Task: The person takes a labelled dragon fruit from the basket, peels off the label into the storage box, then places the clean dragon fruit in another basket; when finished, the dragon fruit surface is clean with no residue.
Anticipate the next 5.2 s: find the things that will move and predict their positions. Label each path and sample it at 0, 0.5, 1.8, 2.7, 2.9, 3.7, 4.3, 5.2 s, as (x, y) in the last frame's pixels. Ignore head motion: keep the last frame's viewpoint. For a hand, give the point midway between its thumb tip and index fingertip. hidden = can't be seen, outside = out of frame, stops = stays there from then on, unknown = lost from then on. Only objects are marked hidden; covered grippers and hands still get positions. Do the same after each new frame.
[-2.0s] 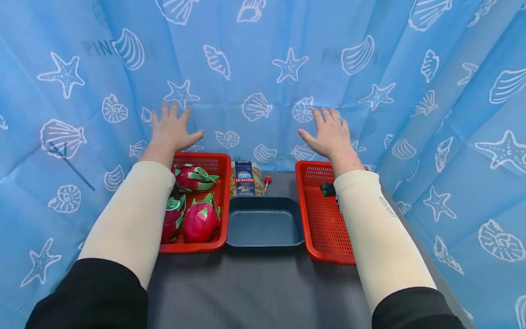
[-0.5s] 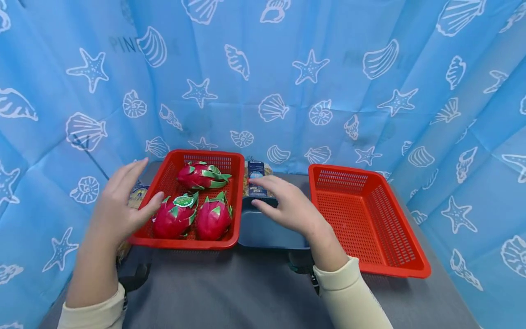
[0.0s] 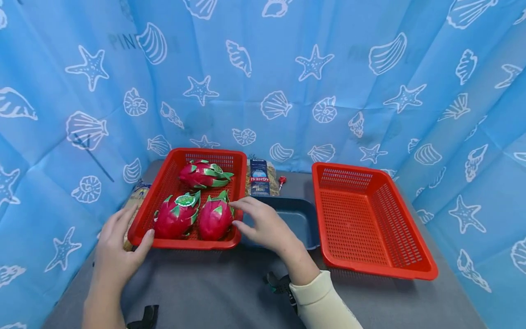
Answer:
pink dragon fruit: (215, 218) (212, 219) (221, 199) (266, 272) (261, 277) (262, 272) (264, 272) (269, 271)
left hand: (152, 220) (149, 228) (150, 227) (150, 228) (150, 228) (170, 230) (252, 262) (269, 270)
right hand: (235, 215) (222, 216) (233, 200) (276, 269) (271, 275) (265, 269) (272, 265) (282, 262)

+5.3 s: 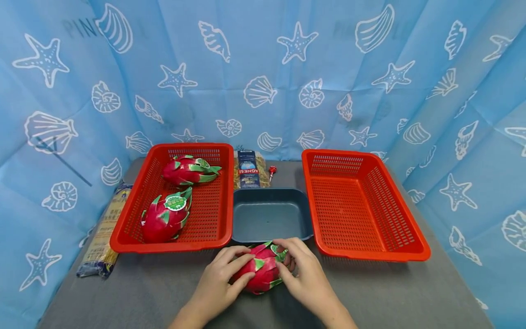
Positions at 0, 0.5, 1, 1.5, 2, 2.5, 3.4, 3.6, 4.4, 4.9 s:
pink dragon fruit: (261, 269) (261, 271) (259, 271) (258, 270) (256, 271) (246, 269) (245, 267) (245, 267) (246, 269) (247, 273)
round green and white label: (278, 249) (278, 249) (277, 259) (275, 254) (268, 217) (253, 210) (240, 231) (240, 232) (245, 238) (245, 238)
left hand: (261, 267) (254, 272) (251, 275) (249, 275) (247, 274) (236, 273) (235, 273) (235, 273) (239, 277) (239, 279)
right hand: (280, 254) (289, 254) (288, 256) (287, 251) (281, 216) (264, 210) (249, 233) (248, 235) (275, 216) (350, 198)

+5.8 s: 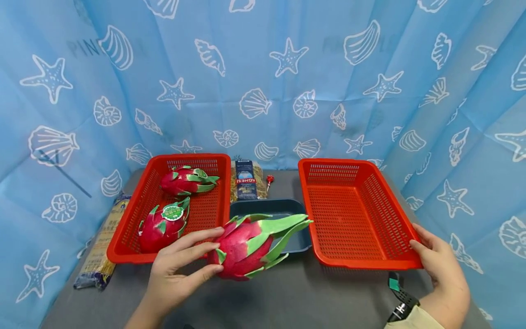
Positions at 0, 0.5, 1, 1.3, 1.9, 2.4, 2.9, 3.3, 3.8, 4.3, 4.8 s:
pink dragon fruit: (245, 247) (285, 203) (343, 214) (353, 231) (349, 243) (343, 245) stops
left hand: (226, 258) (274, 211) (341, 213) (356, 228) (354, 243) (328, 230) (242, 217) (241, 219) (211, 212) (130, 227) (117, 243)
right hand: (418, 229) (417, 232) (417, 231) (416, 230) (416, 229) (415, 230) (411, 228) (412, 232) (423, 230) (387, 209) (355, 211)

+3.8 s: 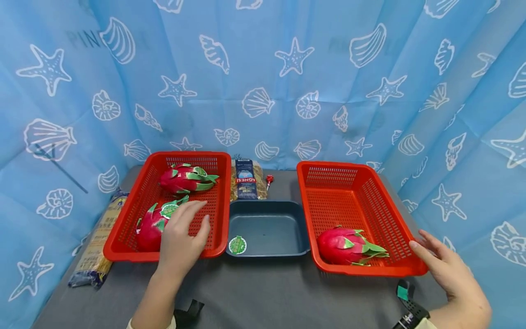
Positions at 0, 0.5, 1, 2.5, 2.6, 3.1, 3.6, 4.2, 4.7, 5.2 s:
pink dragon fruit: (156, 227) (156, 227) (156, 227) (156, 227) (157, 229) (156, 228) (157, 231) (166, 222) (208, 232) (242, 273)
left hand: (213, 211) (130, 226) (115, 241) stops
right hand: (421, 233) (388, 212) (357, 213) (173, 225) (167, 230) (158, 239) (160, 228) (175, 214) (217, 223) (250, 263)

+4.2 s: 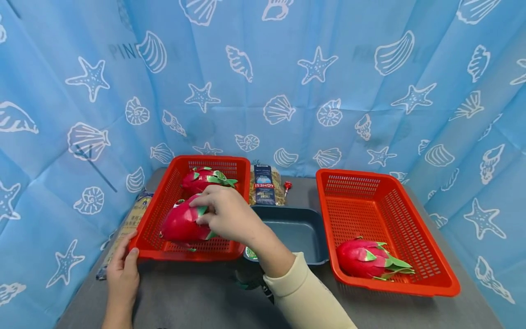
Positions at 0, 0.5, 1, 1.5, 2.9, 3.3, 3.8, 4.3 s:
pink dragon fruit: (187, 222) (227, 235) (259, 278) (255, 296) (256, 292) (257, 291) (263, 293) (263, 295)
left hand: (140, 236) (140, 237) (139, 237) (140, 237) (263, 286) stops
right hand: (197, 215) (237, 226) (268, 268) (263, 294) (263, 279) (268, 278) (295, 271) (287, 285)

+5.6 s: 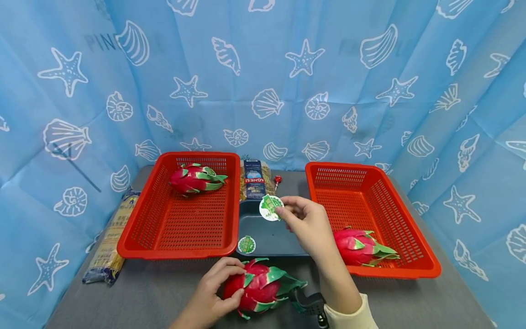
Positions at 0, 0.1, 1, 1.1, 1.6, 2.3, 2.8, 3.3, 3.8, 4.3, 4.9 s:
round green and white label: (271, 207) (269, 202) (254, 224) stops
right hand: (281, 208) (279, 201) (263, 225) (263, 227) (262, 230) (269, 225) (283, 213) (327, 207) (386, 203) (425, 213) (426, 235)

